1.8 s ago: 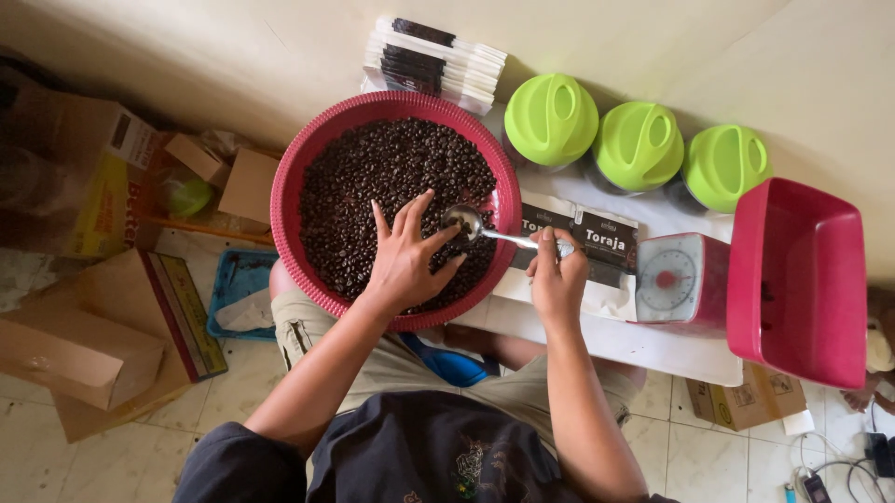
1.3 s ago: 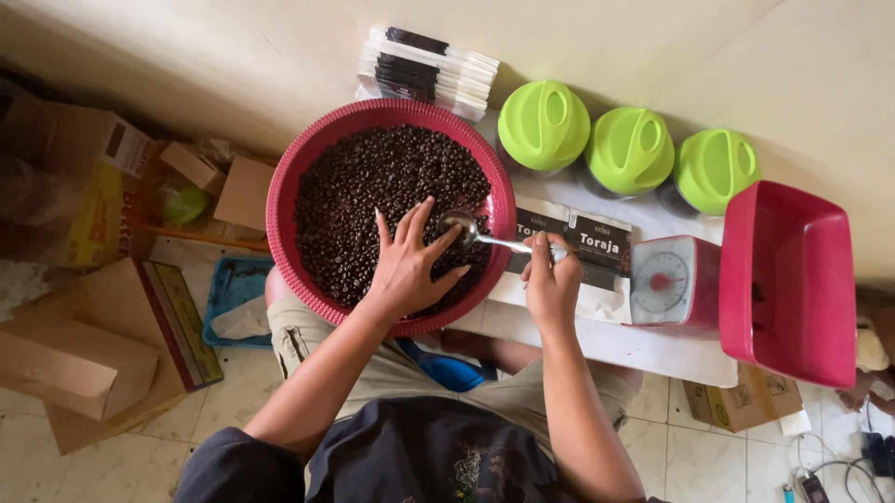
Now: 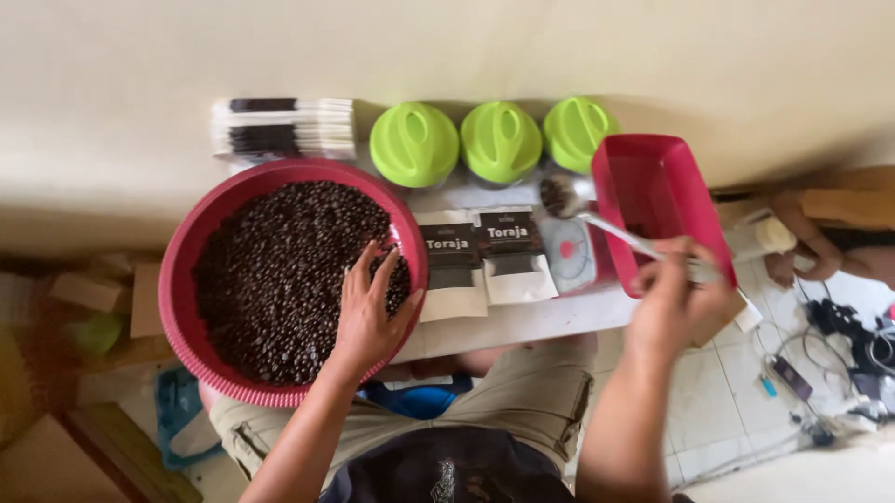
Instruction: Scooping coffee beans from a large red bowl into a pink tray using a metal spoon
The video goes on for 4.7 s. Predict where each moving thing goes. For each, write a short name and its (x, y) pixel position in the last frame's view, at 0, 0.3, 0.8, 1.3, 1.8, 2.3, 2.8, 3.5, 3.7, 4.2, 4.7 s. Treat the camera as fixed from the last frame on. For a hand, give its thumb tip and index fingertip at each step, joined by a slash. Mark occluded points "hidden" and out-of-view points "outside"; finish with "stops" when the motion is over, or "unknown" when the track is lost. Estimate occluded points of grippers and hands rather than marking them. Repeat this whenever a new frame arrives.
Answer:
metal spoon: (615, 232) (705, 231) (649, 216) (396, 243) (361, 287) (400, 262) (402, 262) (399, 258) (399, 257) (395, 260) (387, 264)
left hand: (422, 296)/(398, 250) (413, 293)/(394, 250) (361, 293)/(327, 259) (359, 318)/(291, 284) (362, 324)/(293, 279) (361, 320)/(299, 279) stops
right hand: (674, 242)/(664, 247) (756, 268)/(748, 260) (713, 263)/(695, 260) (413, 251)/(411, 248) (378, 270)/(371, 282) (434, 243)/(423, 255) (438, 245)/(428, 256) (439, 241)/(428, 253) (437, 241)/(426, 253) (431, 240)/(422, 252) (423, 244)/(415, 255)

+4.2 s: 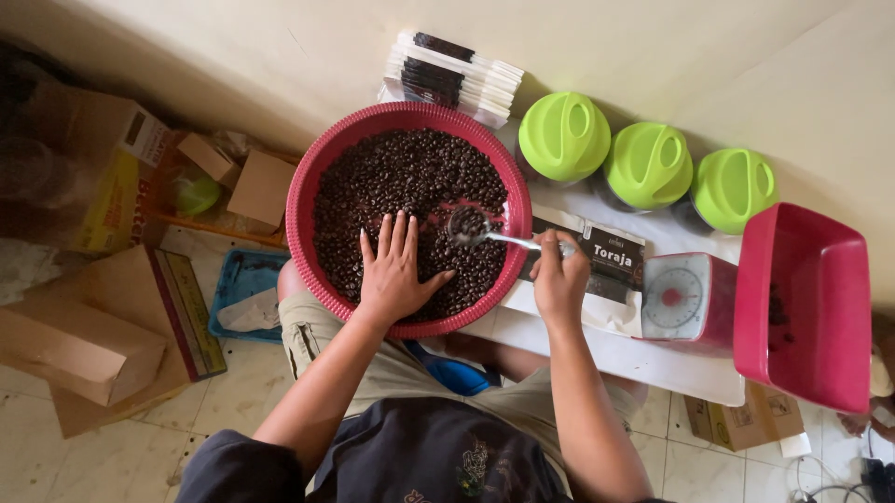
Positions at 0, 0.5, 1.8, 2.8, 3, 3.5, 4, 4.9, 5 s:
metal spoon: (508, 239) (500, 239) (511, 241) (559, 246) (633, 256) (864, 350) (859, 326) (471, 258) (474, 257)
left hand: (452, 277)/(413, 220) (452, 278)/(413, 220) (452, 278)/(414, 221) (461, 276)/(440, 224) (474, 269)/(459, 227) (494, 266)/(487, 228) (474, 259)/(463, 221) (455, 294)/(411, 217) (456, 294)/(411, 217)
right hand: (551, 233)/(535, 241) (544, 235)/(529, 242) (556, 238)/(540, 245) (609, 251)/(590, 258) (688, 271)/(669, 275) outside (870, 396)/(862, 386) (488, 252)/(476, 263) (496, 249)/(481, 261)

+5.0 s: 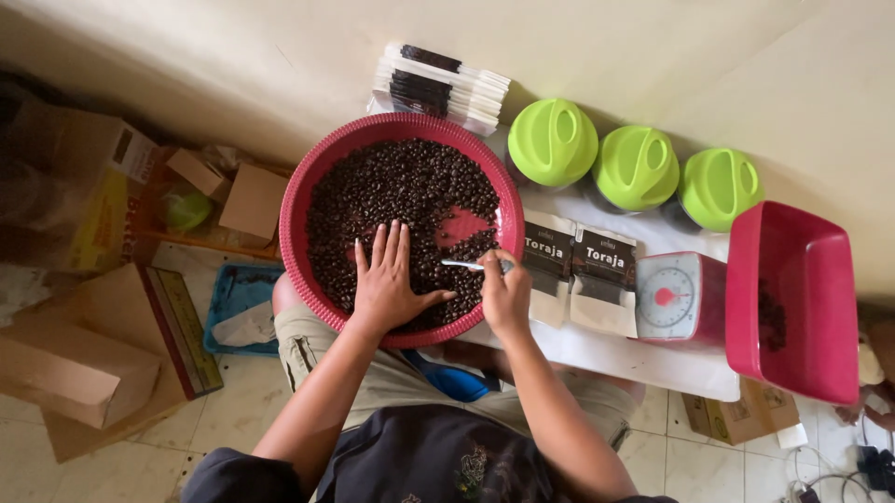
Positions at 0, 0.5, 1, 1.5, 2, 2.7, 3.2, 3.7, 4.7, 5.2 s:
metal spoon: (470, 264) (497, 253) (497, 253) (497, 250) (499, 246) (502, 249) (504, 247) (510, 245) stops
right hand: (491, 255)/(478, 267) (535, 244)/(521, 256) (538, 243)/(523, 254) (537, 243)/(523, 251) (540, 240)/(524, 249) (542, 243)/(525, 253) (549, 241)/(532, 250) (549, 242)/(531, 250) (556, 244)/(539, 254) (555, 248)/(537, 259)

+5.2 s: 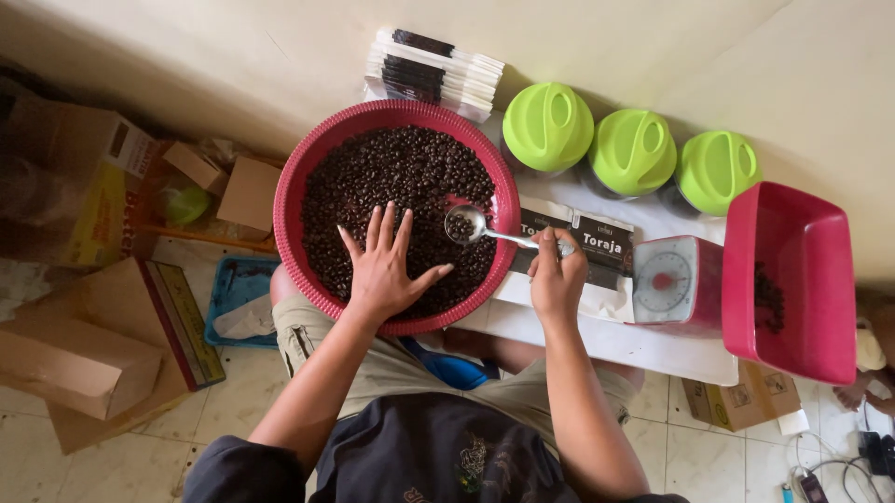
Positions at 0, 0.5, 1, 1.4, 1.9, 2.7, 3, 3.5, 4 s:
metal spoon: (505, 236) (497, 243) (497, 246) (515, 243) (559, 250) (856, 310) (878, 312) (573, 246) (500, 229)
left hand: (447, 272)/(409, 212) (445, 233)/(443, 223) (444, 229)/(445, 225) (426, 217)/(415, 193) (468, 237)/(461, 211) (496, 257)/(494, 233) (498, 258)/(494, 234) (482, 265)/(461, 223) (467, 280)/(426, 212)
right hand: (549, 232)/(531, 243) (538, 236)/(521, 248) (539, 242)/(522, 254) (560, 242)/(542, 252) (608, 252)/(587, 261) (890, 372)/(872, 349) outside/(888, 364) (603, 274)/(590, 265) (521, 245)/(515, 247)

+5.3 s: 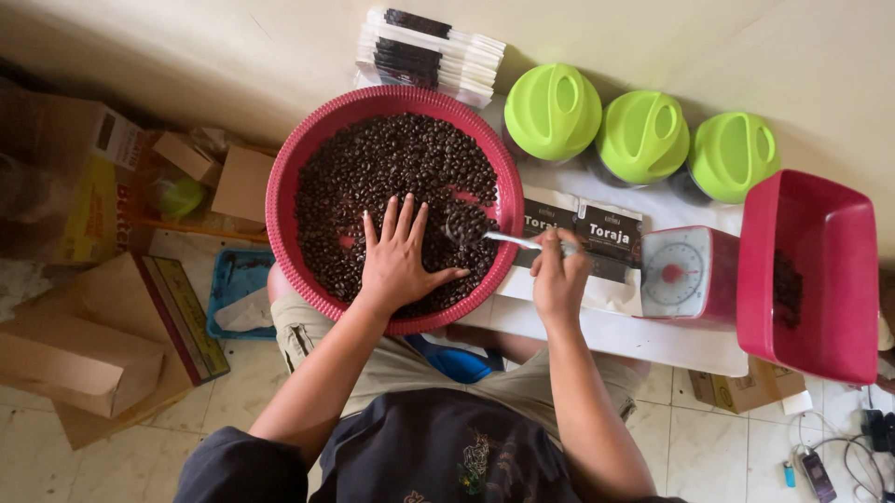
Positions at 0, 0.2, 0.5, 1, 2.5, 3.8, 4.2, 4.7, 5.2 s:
left hand: (467, 278)/(425, 206) (467, 277)/(426, 205) (466, 277)/(425, 206) (465, 277)/(425, 207) (471, 259)/(471, 223) (469, 268)/(468, 241) (458, 269)/(449, 244) (449, 269)/(433, 223) (475, 289)/(469, 227)

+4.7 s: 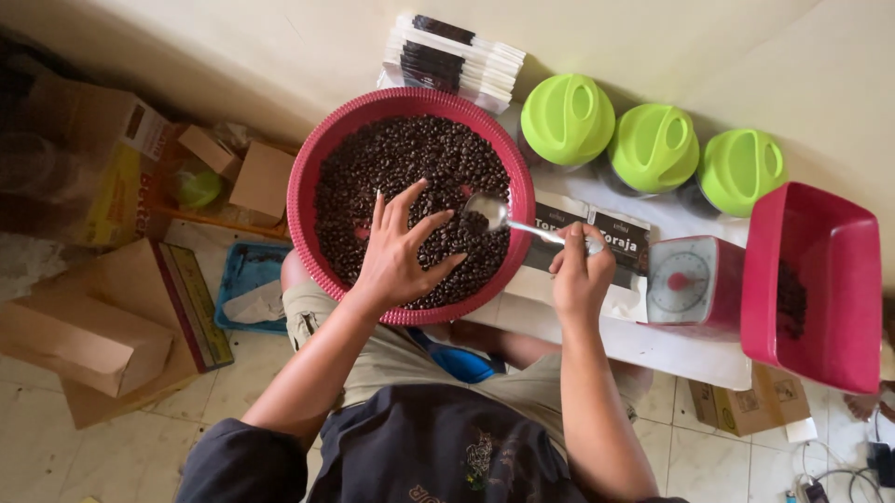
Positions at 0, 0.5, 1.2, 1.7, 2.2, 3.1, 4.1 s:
metal spoon: (527, 229) (518, 236) (520, 237) (553, 237) (776, 291) (749, 290) (481, 240)
left hand: (462, 260)/(450, 215) (486, 281)/(483, 221) (485, 280)/(480, 209) (486, 267)/(473, 198) (519, 272)/(519, 231) (477, 249)/(466, 210) (461, 270)/(416, 202)
right hand: (576, 228)/(555, 239) (567, 233)/(546, 244) (567, 233)/(548, 245) (604, 237)/(584, 246) (851, 328)/(839, 324) (784, 354)/(778, 345) (513, 229)/(499, 243)

